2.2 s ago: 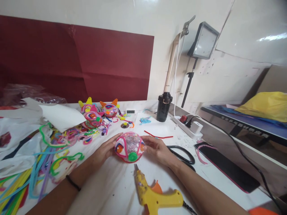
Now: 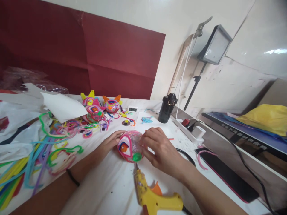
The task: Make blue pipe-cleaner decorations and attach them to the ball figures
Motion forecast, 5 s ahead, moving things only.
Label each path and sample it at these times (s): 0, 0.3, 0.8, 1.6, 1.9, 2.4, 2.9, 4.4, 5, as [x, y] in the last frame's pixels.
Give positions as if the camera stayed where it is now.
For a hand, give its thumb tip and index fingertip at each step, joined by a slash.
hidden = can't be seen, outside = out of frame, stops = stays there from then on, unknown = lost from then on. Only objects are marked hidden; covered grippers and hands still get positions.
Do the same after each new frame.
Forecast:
pink ball figure with green nose and no ears: [130, 146] [130, 146] [131, 145] [129, 142] [129, 141] [131, 141] [129, 141] [128, 137] [129, 138]
left hand: [121, 138]/[127, 133] [121, 138]/[126, 132] [120, 137]/[125, 132] [118, 135]/[122, 131] [119, 134]/[122, 129] [116, 134]/[121, 131] [126, 156]/[122, 130] [130, 152]/[118, 126] [131, 154]/[119, 125]
right hand: [141, 146]/[140, 148] [141, 147]/[139, 149] [155, 137]/[149, 136] [154, 137]/[150, 135] [155, 136]/[149, 133] [143, 149]/[141, 139] [139, 149]/[141, 141] [139, 147]/[139, 135] [140, 146]/[140, 134]

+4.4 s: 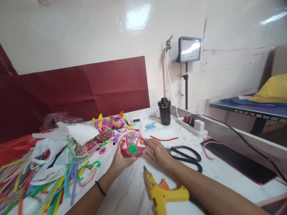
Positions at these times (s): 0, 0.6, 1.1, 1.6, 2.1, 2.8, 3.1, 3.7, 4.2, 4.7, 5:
left hand: [135, 157]/[124, 138] [135, 157]/[124, 137] [122, 145]/[124, 137] [123, 145]/[125, 137] [124, 146]/[125, 138] [125, 147]/[124, 138] [131, 153]/[124, 135] [125, 149]/[124, 136] [128, 150]/[123, 136] [135, 158]/[119, 136] [135, 160]/[121, 138]
right hand: [143, 151]/[141, 141] [144, 150]/[142, 140] [145, 149]/[143, 141] [145, 149]/[142, 141] [144, 149]/[142, 142] [144, 150]/[141, 142] [143, 149]/[142, 138] [144, 150]/[142, 135] [142, 152]/[142, 135] [147, 154]/[144, 136] [148, 155]/[145, 136]

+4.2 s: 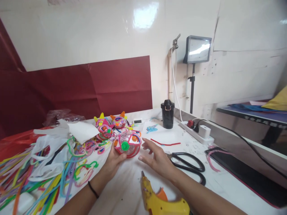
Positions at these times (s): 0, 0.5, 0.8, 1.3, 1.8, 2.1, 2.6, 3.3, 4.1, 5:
pink ball figure with green nose and no ears: [128, 144] [133, 149] [134, 151] [134, 154] [133, 156] stops
left hand: [126, 153]/[122, 137] [133, 162]/[118, 137] [133, 165]/[120, 139] [122, 154]/[128, 142] [120, 147]/[126, 144] [120, 147]/[125, 144] [118, 144]/[124, 143] [116, 142]/[117, 145] [113, 141]/[116, 143] [124, 177]/[129, 144]
right hand: [141, 157]/[142, 138] [146, 158]/[144, 139] [147, 160]/[145, 140] [147, 160]/[143, 141] [153, 154]/[144, 142] [153, 152]/[144, 142] [151, 147]/[146, 140] [154, 141]/[150, 141] [150, 145]/[150, 140] [156, 159]/[151, 149]

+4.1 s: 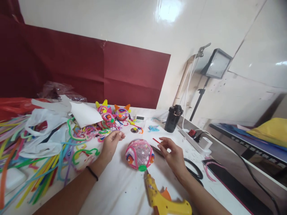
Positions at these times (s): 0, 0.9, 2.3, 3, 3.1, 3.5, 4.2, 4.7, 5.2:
pink ball figure with green nose and no ears: [139, 155] [139, 153] [114, 133] [118, 135] stops
purple pipe cleaner: [70, 166] [70, 166] [70, 166] [70, 166] [70, 166] [70, 166] [66, 183] [94, 161] [117, 144]
left hand: [122, 132]/[124, 135] [133, 171]/[141, 139] [111, 139]/[110, 127] [98, 133]/[98, 130] [91, 131]/[91, 133] [62, 145]/[63, 151] [71, 166]/[66, 173] [99, 144]/[98, 148] [111, 143]/[111, 147]
right hand: [159, 145]/[159, 140] [163, 158]/[159, 148] [121, 140]/[122, 133] [129, 143]/[127, 131] [129, 143]/[127, 132] [136, 144]/[132, 138] [145, 162]/[138, 160] [124, 158]/[118, 155] [123, 151]/[120, 146]

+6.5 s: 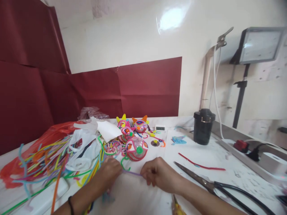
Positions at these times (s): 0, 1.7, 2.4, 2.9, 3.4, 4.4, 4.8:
purple pipe cleaner: [131, 173] [126, 182] [127, 182] [150, 200] stops
light blue pipe cleaner: [78, 192] [78, 192] outside [106, 201] [126, 163] [174, 158] [169, 146]
left hand: [124, 171]/[122, 177] [100, 164]/[99, 163] [97, 165]/[97, 161] [118, 161]/[120, 159] [123, 176]/[124, 157] [153, 161]/[159, 151] [149, 150]/[151, 157]
right hand: [154, 179]/[142, 182] [150, 183]/[148, 190] [151, 188]/[147, 190] [118, 188]/[111, 168] [136, 154]/[136, 156] [168, 160]/[175, 171] [174, 149]/[177, 157]

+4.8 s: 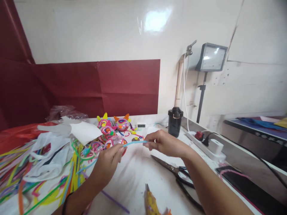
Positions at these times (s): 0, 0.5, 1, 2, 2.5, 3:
light blue pipe cleaner: [135, 143] [136, 137] [134, 135] [85, 114] [98, 117] hidden
left hand: [124, 148]/[126, 154] [131, 140]/[131, 148] [129, 139]/[128, 149] [83, 122]/[89, 124] [100, 123]/[100, 123] unknown
right hand: [146, 145]/[149, 151] [141, 139]/[140, 142] [137, 142]/[137, 144] [130, 148]/[132, 151] [128, 148]/[127, 148] [129, 148]/[129, 149]

